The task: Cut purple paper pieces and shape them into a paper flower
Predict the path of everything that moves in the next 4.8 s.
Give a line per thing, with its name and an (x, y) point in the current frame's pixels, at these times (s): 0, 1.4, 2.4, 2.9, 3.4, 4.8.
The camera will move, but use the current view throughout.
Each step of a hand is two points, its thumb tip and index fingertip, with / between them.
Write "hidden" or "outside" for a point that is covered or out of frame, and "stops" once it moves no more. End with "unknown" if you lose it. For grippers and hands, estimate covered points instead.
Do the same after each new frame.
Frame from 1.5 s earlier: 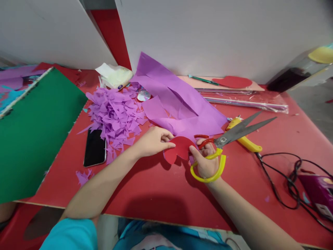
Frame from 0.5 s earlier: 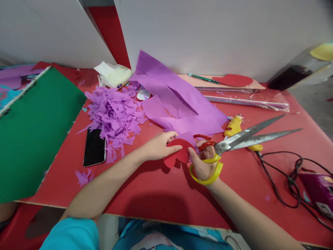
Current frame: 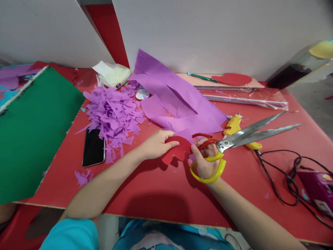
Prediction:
scissors with red and yellow handles: (223, 146) (223, 144) (217, 141) (198, 140) (179, 139) (180, 136)
red petal template backed with purple paper: (177, 149) (177, 146) (170, 136) (157, 123) (155, 119) (161, 126)
left hand: (179, 142)/(176, 147) (179, 139)/(178, 142) (173, 130)/(170, 134) (158, 114)/(158, 118) (153, 110)/(155, 110) (161, 116)/(158, 124)
right hand: (193, 144)/(198, 147) (192, 144)/(199, 145) (192, 144)/(191, 141) unknown

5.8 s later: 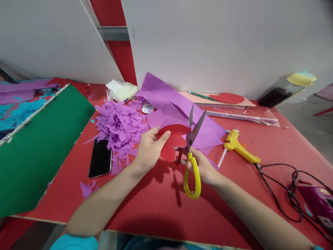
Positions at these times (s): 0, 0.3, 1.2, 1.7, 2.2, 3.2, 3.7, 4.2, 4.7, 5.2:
scissors with red and yellow handles: (188, 148) (188, 148) (187, 149) (187, 146) (189, 145) (190, 146) (189, 147) (189, 147) (192, 151) (195, 151)
red petal template backed with purple paper: (173, 140) (173, 140) (172, 140) (171, 139) (169, 138) (170, 138) (169, 138) (165, 137) (165, 140) (165, 142)
left hand: (173, 131)/(172, 134) (173, 131)/(172, 133) (171, 133)/(166, 139) (171, 130)/(170, 132) (168, 129)/(168, 131) (169, 130)/(169, 132) (168, 130)/(167, 135) (165, 129)/(162, 136) (165, 132)/(158, 139) (167, 135)/(163, 140)
right hand: (187, 164)/(173, 147) (186, 164)/(173, 149) (185, 163)/(173, 150) (188, 164)/(174, 150) (196, 166)/(176, 149) (196, 159)/(179, 153) (195, 157)/(179, 156) (194, 156)/(187, 165) (192, 159)/(198, 171) (198, 163)/(186, 159)

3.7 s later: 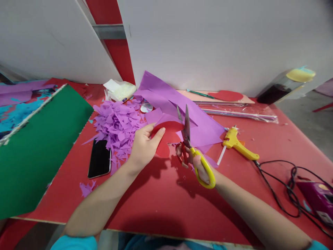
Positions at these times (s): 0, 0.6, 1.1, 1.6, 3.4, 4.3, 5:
scissors with red and yellow handles: (188, 145) (188, 146) (190, 149) (194, 149) (196, 148) (191, 154) (182, 169)
red petal template backed with purple paper: (168, 137) (163, 136) (164, 139) (163, 141) hidden (164, 145) (159, 142)
left hand: (166, 129)/(165, 134) (163, 128)/(161, 135) (164, 131)/(156, 138) (166, 134)/(162, 140) unknown
right hand: (193, 156)/(178, 154) (192, 155)/(187, 164) (190, 158)/(197, 169) (197, 162)/(186, 158) (193, 166)/(188, 156) (201, 161)/(193, 151) (183, 213)/(179, 189)

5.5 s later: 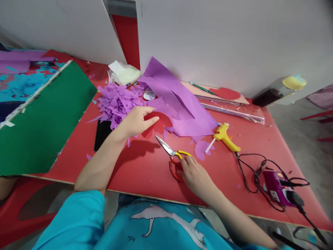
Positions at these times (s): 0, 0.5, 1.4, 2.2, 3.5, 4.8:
scissors with red and yellow handles: (173, 154) (178, 145) (184, 144) (182, 143) (185, 143) (186, 145)
red petal template backed with purple paper: (157, 123) (154, 121) (161, 130) (166, 126) (171, 129) (171, 127)
right hand: (180, 168)/(179, 166) (180, 152)/(185, 153) (201, 147)/(178, 157) (183, 163)/(173, 148) (194, 156)/(176, 152) (196, 157)/(177, 155)

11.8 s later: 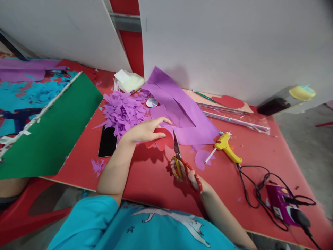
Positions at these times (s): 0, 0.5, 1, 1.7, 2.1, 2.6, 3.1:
red petal template backed with purple paper: (161, 139) (159, 139) (164, 145) (166, 144) (167, 143) stops
left hand: (164, 135)/(170, 125) (162, 136)/(169, 121) (166, 142)/(176, 125) (171, 141)/(178, 126) stops
right hand: (192, 171)/(172, 163) (197, 170)/(173, 169) (196, 171)/(174, 170) (197, 170)/(174, 168) (197, 169)/(174, 168) (197, 168)/(175, 170) (198, 170)/(176, 171)

